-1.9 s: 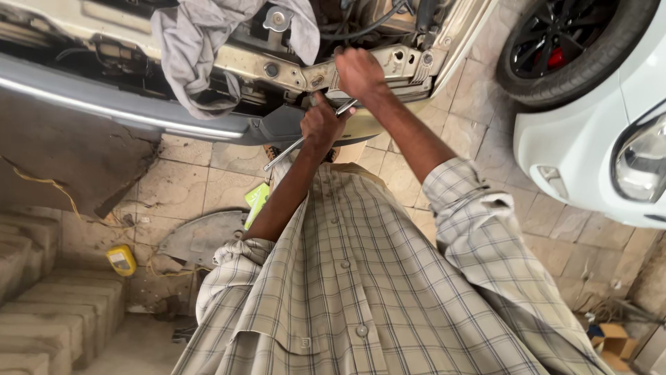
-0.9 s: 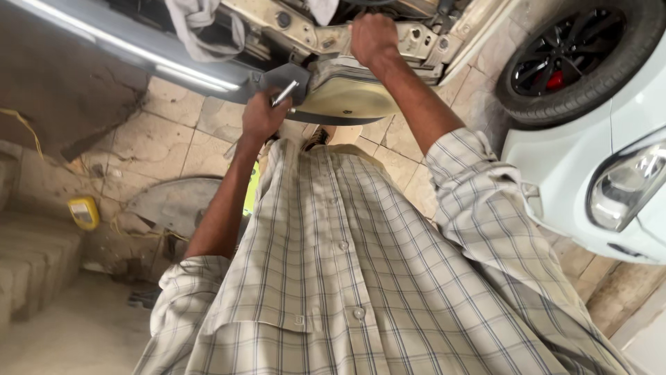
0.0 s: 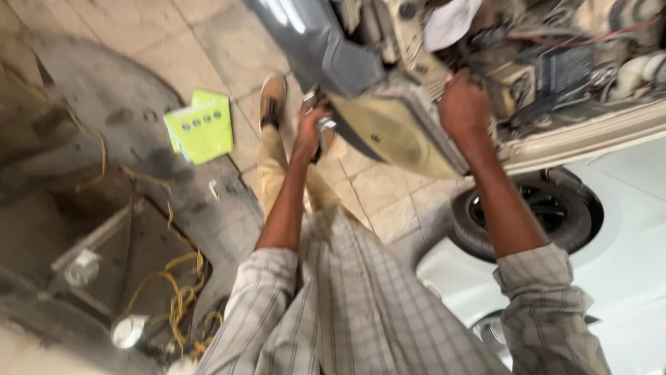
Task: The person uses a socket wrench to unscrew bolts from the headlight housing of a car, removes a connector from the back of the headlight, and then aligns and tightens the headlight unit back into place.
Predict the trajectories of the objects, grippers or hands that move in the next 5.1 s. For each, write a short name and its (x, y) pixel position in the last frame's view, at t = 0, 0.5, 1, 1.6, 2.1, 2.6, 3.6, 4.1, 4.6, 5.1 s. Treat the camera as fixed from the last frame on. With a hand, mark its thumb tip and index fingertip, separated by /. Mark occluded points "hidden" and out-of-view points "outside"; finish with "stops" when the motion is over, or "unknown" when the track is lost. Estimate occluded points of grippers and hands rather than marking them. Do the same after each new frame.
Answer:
chrome T-handle socket wrench: (316, 112) (323, 104) (326, 105) (326, 98) (316, 92) (245, 67) (502, 215) (525, 211) (518, 181) (502, 177)
left hand: (322, 109)/(312, 87) (326, 104)/(315, 87) (330, 107)/(319, 91) (329, 101)/(317, 85) (316, 96)/(306, 76) (251, 72)/(251, 46) (541, 185)/(527, 195) (498, 143)/(515, 142) (494, 146)/(508, 140) (494, 146)/(504, 142)
right hand: (448, 79)/(458, 83) (450, 79)/(461, 68) (448, 89)/(458, 93) (448, 89)/(459, 89) (452, 74)/(446, 90) (452, 91)/(459, 88) (500, 228)/(486, 223) (524, 219)/(502, 226) (520, 185)/(498, 195) (502, 178)/(484, 191)

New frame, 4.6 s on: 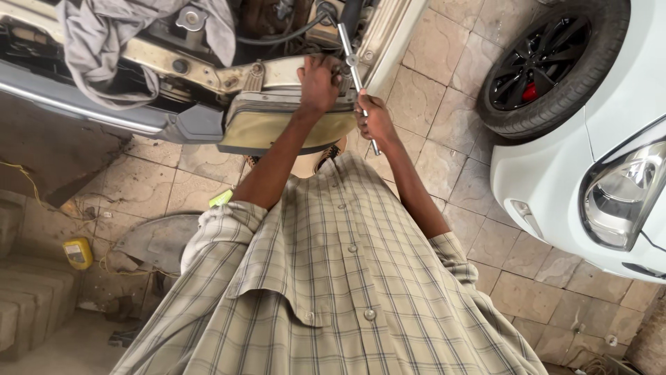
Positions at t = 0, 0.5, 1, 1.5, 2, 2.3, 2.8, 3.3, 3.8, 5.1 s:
chrome T-handle socket wrench: (358, 87) (348, 98) (335, 96) (333, 100) (329, 47) (347, 47) (361, 61) (387, 63) (354, 102) (357, 63)
left hand: (337, 79)/(338, 65) (334, 81)/(337, 71) (329, 78)/(329, 66) (358, 77)/(344, 45) (335, 71)/(359, 77) (344, 65)/(367, 54) (363, 53)/(370, 20) (365, 61)/(381, 55) (341, 85)/(338, 45) (350, 72)/(346, 41)
right hand: (362, 89)/(362, 113) (348, 99)/(351, 122) (337, 100)/(333, 122) (326, 108)/(317, 113) (372, 113)/(377, 106) (349, 89)/(347, 100) (344, 96)/(338, 92) (410, 70)/(422, 51) (350, 139)/(349, 139) (326, 103)/(319, 108)

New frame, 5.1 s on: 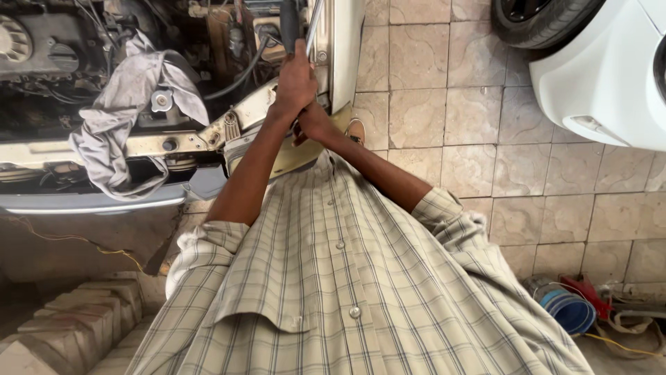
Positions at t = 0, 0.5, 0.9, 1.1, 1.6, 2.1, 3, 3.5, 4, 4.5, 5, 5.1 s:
chrome T-handle socket wrench: (309, 57) (333, 44) (335, 81) (317, 81) (280, 77) (292, 39) (327, 37) (300, 67) (263, 65) (285, 3) (318, 8) (326, 22)
left hand: (310, 68)/(293, 42) (311, 68)/(317, 46) (320, 74)/(315, 27) (326, 71)/(295, 52) (302, 83)/(322, 61) (298, 55)/(295, 31) (303, 61)/(313, 28) (312, 65)/(285, 37) (303, 56)/(309, 35) (288, 24)/(267, 4) (307, 45)/(305, 14) (307, 51)/(314, 23)
right hand: (294, 108)/(291, 116) (353, 29)/(345, 7) (357, 99)/(360, 97) (330, 128)/(335, 118) (332, 100)/(336, 91) (316, 97)/(318, 104) (355, 30)/(353, 25) (325, 120)/(323, 107) (314, 74)/(319, 67) (310, 59)/(314, 61) (323, 69)/(324, 64) (331, 40)/(334, 22)

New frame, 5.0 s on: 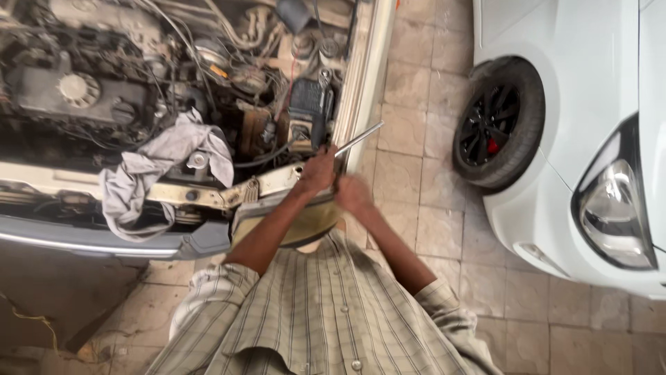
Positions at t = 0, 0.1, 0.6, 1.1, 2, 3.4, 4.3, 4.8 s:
chrome T-handle socket wrench: (343, 148) (348, 159) (324, 204) (300, 172) (350, 157) (312, 177) (340, 177) (341, 195)
left hand: (329, 170)/(333, 149) (329, 174)/(339, 157) (333, 176)/(330, 152) (330, 186)/(340, 176) (333, 197)/(350, 170) (352, 205)/(360, 182) (333, 217)/(329, 190) (348, 158)/(331, 143)
right hand: (338, 189)/(339, 186) (350, 172)/(355, 160) (325, 201)/(319, 203) (342, 198)/(344, 195) (354, 152)/(348, 146) (375, 189)/(378, 185) (354, 160)/(358, 144) (351, 235)/(354, 230)

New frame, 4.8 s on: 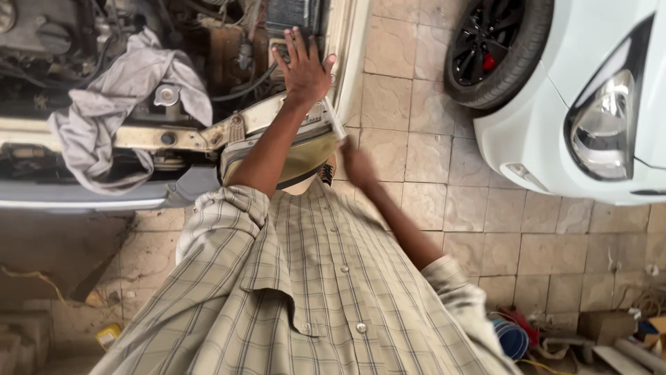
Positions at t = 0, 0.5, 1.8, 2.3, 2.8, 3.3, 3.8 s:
chrome T-handle socket wrench: (327, 104) (288, 104) (312, 108) (274, 89) (297, 62) (316, 81) (297, 127)
left hand: (333, 54)/(311, 37) (366, 108)/(348, 75) (318, 52)/(291, 26) (358, 101)/(344, 66) (322, 125)/(312, 94) (306, 107)/(283, 79) (332, 46)/(308, 20)
right hand: (340, 150)/(342, 145) (347, 158)/(346, 154) (330, 153)/(329, 148) (343, 138)/(345, 137) (291, 52)/(278, 36) (350, 61)/(350, 55) (296, 173)/(295, 164)

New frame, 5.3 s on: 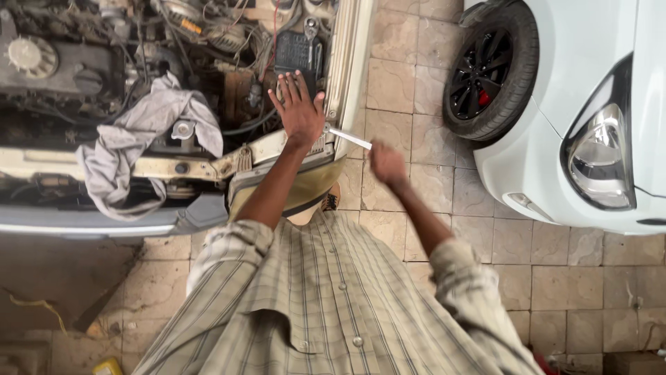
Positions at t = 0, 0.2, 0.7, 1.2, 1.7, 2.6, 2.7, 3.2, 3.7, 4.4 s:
chrome T-handle socket wrench: (341, 134) (328, 147) (297, 126) (300, 95) (328, 110) (331, 175) (334, 169) (323, 192) (350, 154) (300, 149)
left hand: (319, 92)/(295, 73) (333, 78)/(311, 61) (376, 130)/(373, 99) (335, 142)/(339, 116) (323, 153)/(329, 127) (350, 122)/(359, 93) (351, 123)/(363, 97) (383, 163)/(387, 136) (352, 150)/(348, 134) (266, 141)/(262, 139)
right hand: (369, 149)/(372, 143) (338, 190)/(341, 179) (369, 144)/(374, 147) (310, 63)/(280, 58) (344, 93)/(345, 80) (313, 208)/(312, 203) (332, 194)/(333, 190) (309, 152)/(297, 141) (361, 146)/(366, 140) (307, 157)/(310, 160)

